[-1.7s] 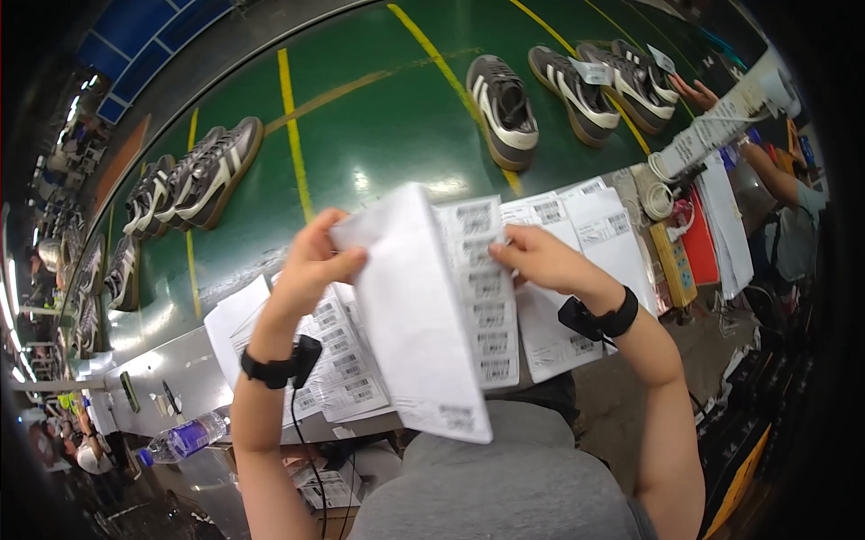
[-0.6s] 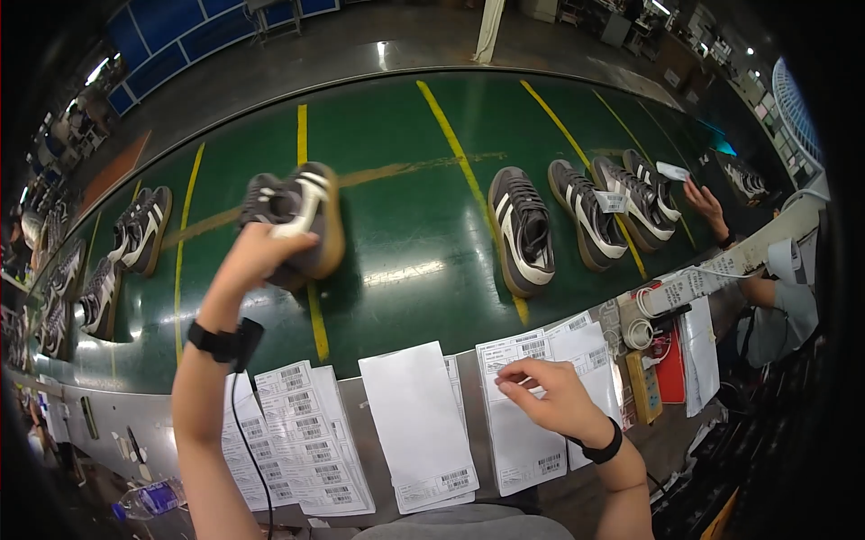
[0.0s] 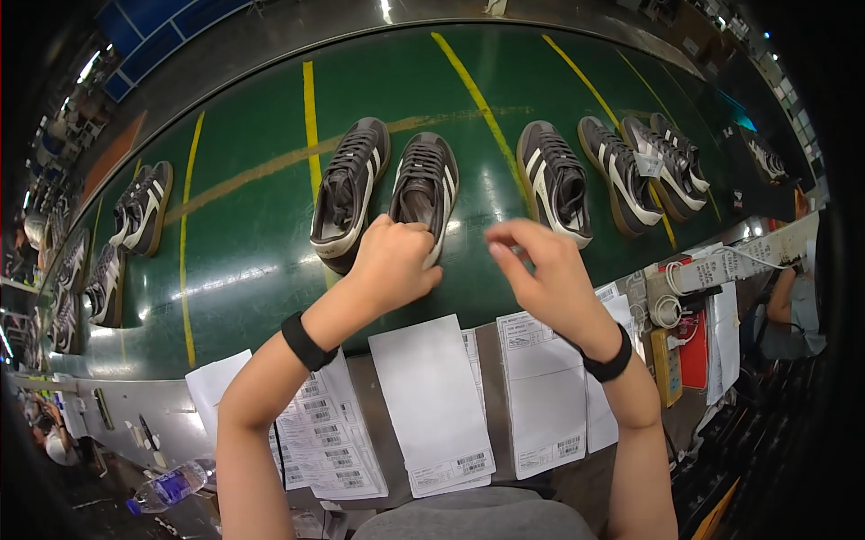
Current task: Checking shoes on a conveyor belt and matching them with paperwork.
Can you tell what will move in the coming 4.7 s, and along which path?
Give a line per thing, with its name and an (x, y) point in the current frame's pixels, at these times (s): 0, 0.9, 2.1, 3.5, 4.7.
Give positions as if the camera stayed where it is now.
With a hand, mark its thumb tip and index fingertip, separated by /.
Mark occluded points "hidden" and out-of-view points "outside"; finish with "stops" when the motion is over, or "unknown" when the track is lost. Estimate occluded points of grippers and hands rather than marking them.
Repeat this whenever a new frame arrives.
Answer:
grey sneaker with white stripes: (349, 189) (349, 189) (375, 174) (518, 208) (518, 208)
grey sneaker with white stripes: (423, 196) (464, 341) (578, 181) stops
barcode label: (551, 452) (551, 452) (551, 452) (551, 452) (622, 454)
left hand: (434, 280)/(418, 265) (491, 442)/(480, 426) (386, 243)/(374, 222) (513, 388)/(538, 345) (515, 438)/(559, 395)
right hand: (491, 261)/(493, 244) (450, 285)/(455, 289) (423, 212)/(426, 202) (611, 415)/(614, 411) (683, 415)/(662, 433)

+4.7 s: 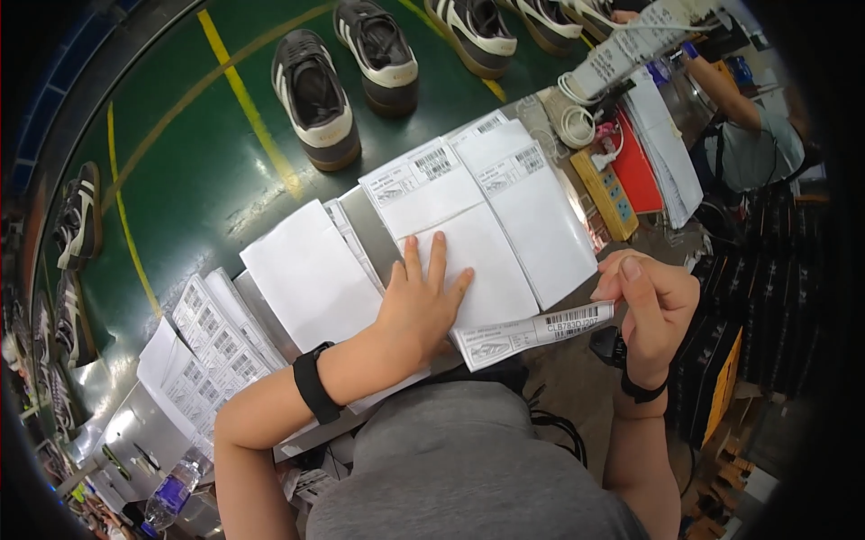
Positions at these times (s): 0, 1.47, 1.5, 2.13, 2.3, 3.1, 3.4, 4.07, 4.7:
grey sneaker with white stripes: (70, 219) (84, 230) (94, 220) (160, 176) (173, 177) (173, 177) (173, 177) (175, 170) (204, 236)
grey sneaker with white stripes: (85, 213) (95, 206) (106, 198) (198, 139) (218, 120) (307, 243) (335, 249) (311, 101) (348, 91)
barcode label: (537, 332) outside stops
left hand: (434, 335)/(465, 270) (120, 222)/(106, 229) (125, 209)/(115, 219) (186, 218)/(167, 178) (242, 197)/(221, 151) (302, 330)/(248, 307) (302, 315)/(239, 295) (178, 240)/(157, 210) (253, 357)/(222, 335)
right hand: (629, 258)/(607, 290) (478, 131)/(479, 94) (477, 131)/(475, 96) (478, 224)/(466, 180) (463, 235)/(456, 198) (247, 174)/(259, 165) (254, 162)/(265, 163) (247, 92)/(262, 83) (208, 224)/(190, 206)

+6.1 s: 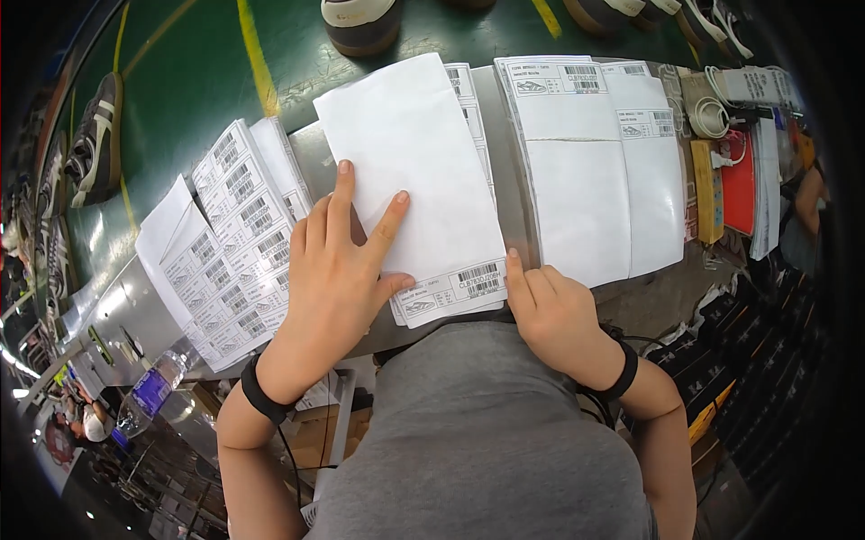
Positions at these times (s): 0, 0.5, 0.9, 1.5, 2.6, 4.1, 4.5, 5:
grey sneaker with white stripes: (84, 146) (84, 146) (84, 146) (84, 146) (84, 146) (111, 90) (223, 18) (223, 18)
grey sneaker with white stripes: (103, 140) (103, 140) (103, 140) (103, 140) (103, 140) (139, 51) outside (254, 32)
mostly blank label backing sheet: (412, 182) (422, 180) (425, 189) (424, 191) (426, 168) hidden hidden hidden
barcode label: (453, 290) (464, 292) (436, 318) (406, 340) outside hidden hidden hidden
left hand: (400, 280)/(406, 199) (391, 257)/(407, 183) (383, 254)/(410, 189) (383, 256)/(414, 188) (507, 191)/(426, 202) (158, 49)/(147, 64) (301, 48)/(276, 24) (358, 251)/(274, 218)
right hand: (526, 292)/(513, 254) (492, 313)/(494, 310) (487, 343)/(488, 337) (458, 382)/(461, 382) outside (481, 153)/(481, 83) (429, 114)/(419, 44) (297, 41)/(301, 24)

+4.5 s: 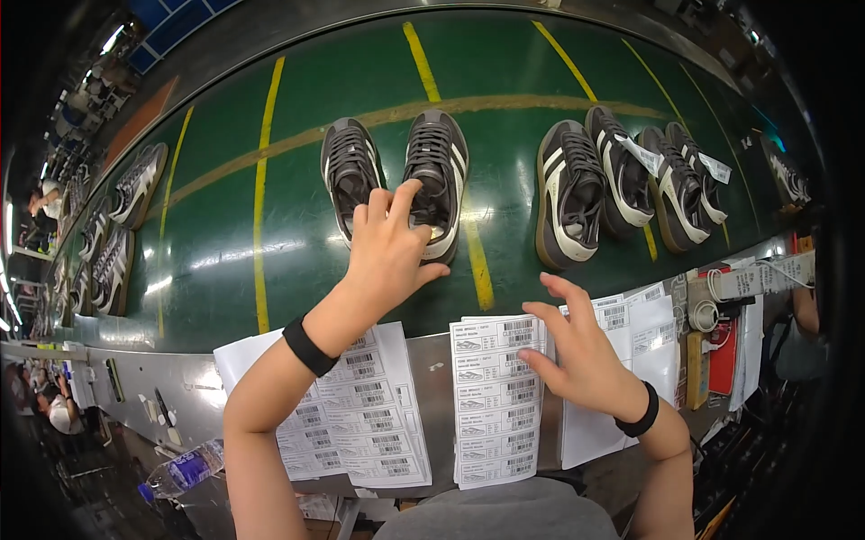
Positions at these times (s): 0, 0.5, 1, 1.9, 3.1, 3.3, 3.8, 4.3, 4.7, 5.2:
grey sneaker with white stripes: (351, 175) (351, 175) (351, 175) (378, 179) (432, 313) (424, 198) (467, 175) stops
grey sneaker with white stripes: (434, 182) (473, 322) (474, 334) (559, 171) stops
barcode label sheet: (376, 408) (376, 408) (376, 408) (376, 408) (376, 408) (376, 408) (343, 431) (473, 461) (452, 511) (364, 462)
barcode label: (342, 333) (342, 333) (342, 333) (342, 333) (342, 333) (342, 333) (329, 380) (398, 439) (505, 509) (476, 488)
left hand: (437, 262)/(421, 231) (511, 452)/(471, 432) (498, 439)/(463, 419) (413, 237)/(392, 226) (484, 415)/(463, 409) (403, 379)/(412, 332) (320, 416)/(305, 382) (460, 517)/(464, 508) (422, 503)/(422, 485) (442, 510)/(428, 434)
right hand: (527, 355)/(533, 307) (476, 303)/(485, 296) (444, 260)/(472, 280) (466, 173)/(470, 157) (436, 248)/(433, 244) (428, 203)/(424, 181) (374, 382)/(360, 365) (451, 525)/(472, 511) (528, 509)/(542, 493) (445, 499)/(466, 489)

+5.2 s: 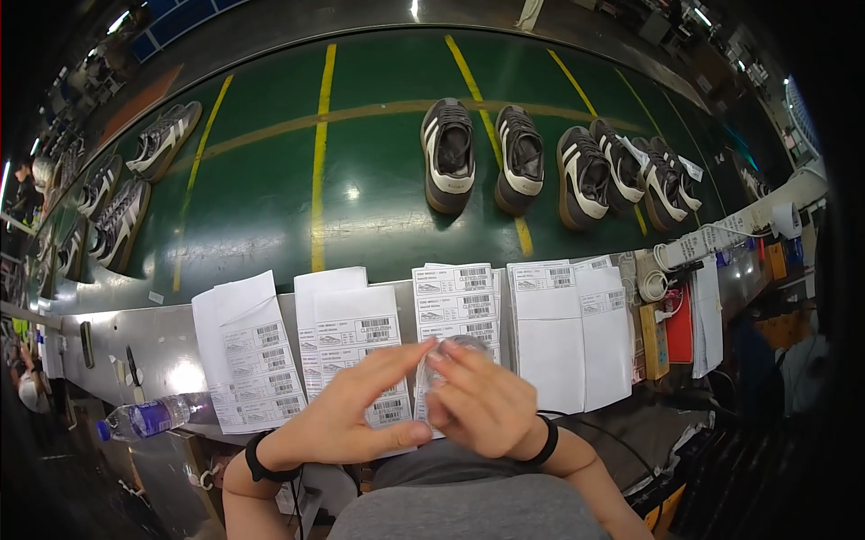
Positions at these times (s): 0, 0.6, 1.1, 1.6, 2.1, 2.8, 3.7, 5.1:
grey sneaker with white stripes: (110, 220) (110, 220) (110, 220) (110, 220) (114, 213) (150, 216) (322, 149) (318, 162)
grey sneaker with white stripes: (128, 225) (128, 225) (128, 225) (128, 225) (133, 218) (170, 183) (406, 205) (423, 121)
barcode label: (459, 354) (547, 184) (542, 139) (556, 133) stops
left hand: (425, 412)/(413, 327) (376, 383)/(353, 317) (303, 315)/(288, 256) (132, 262)/(101, 253) (137, 276)/(115, 264) (151, 195)/(158, 206) (417, 296)/(402, 278) (331, 220)/(317, 204)
right hand: (429, 392)/(449, 367) (558, 184)/(576, 183) (550, 160)/(574, 142) (502, 350)/(501, 290) (517, 354)/(514, 300) (489, 371)/(490, 329) (420, 203)/(420, 181) (386, 152)/(386, 143)

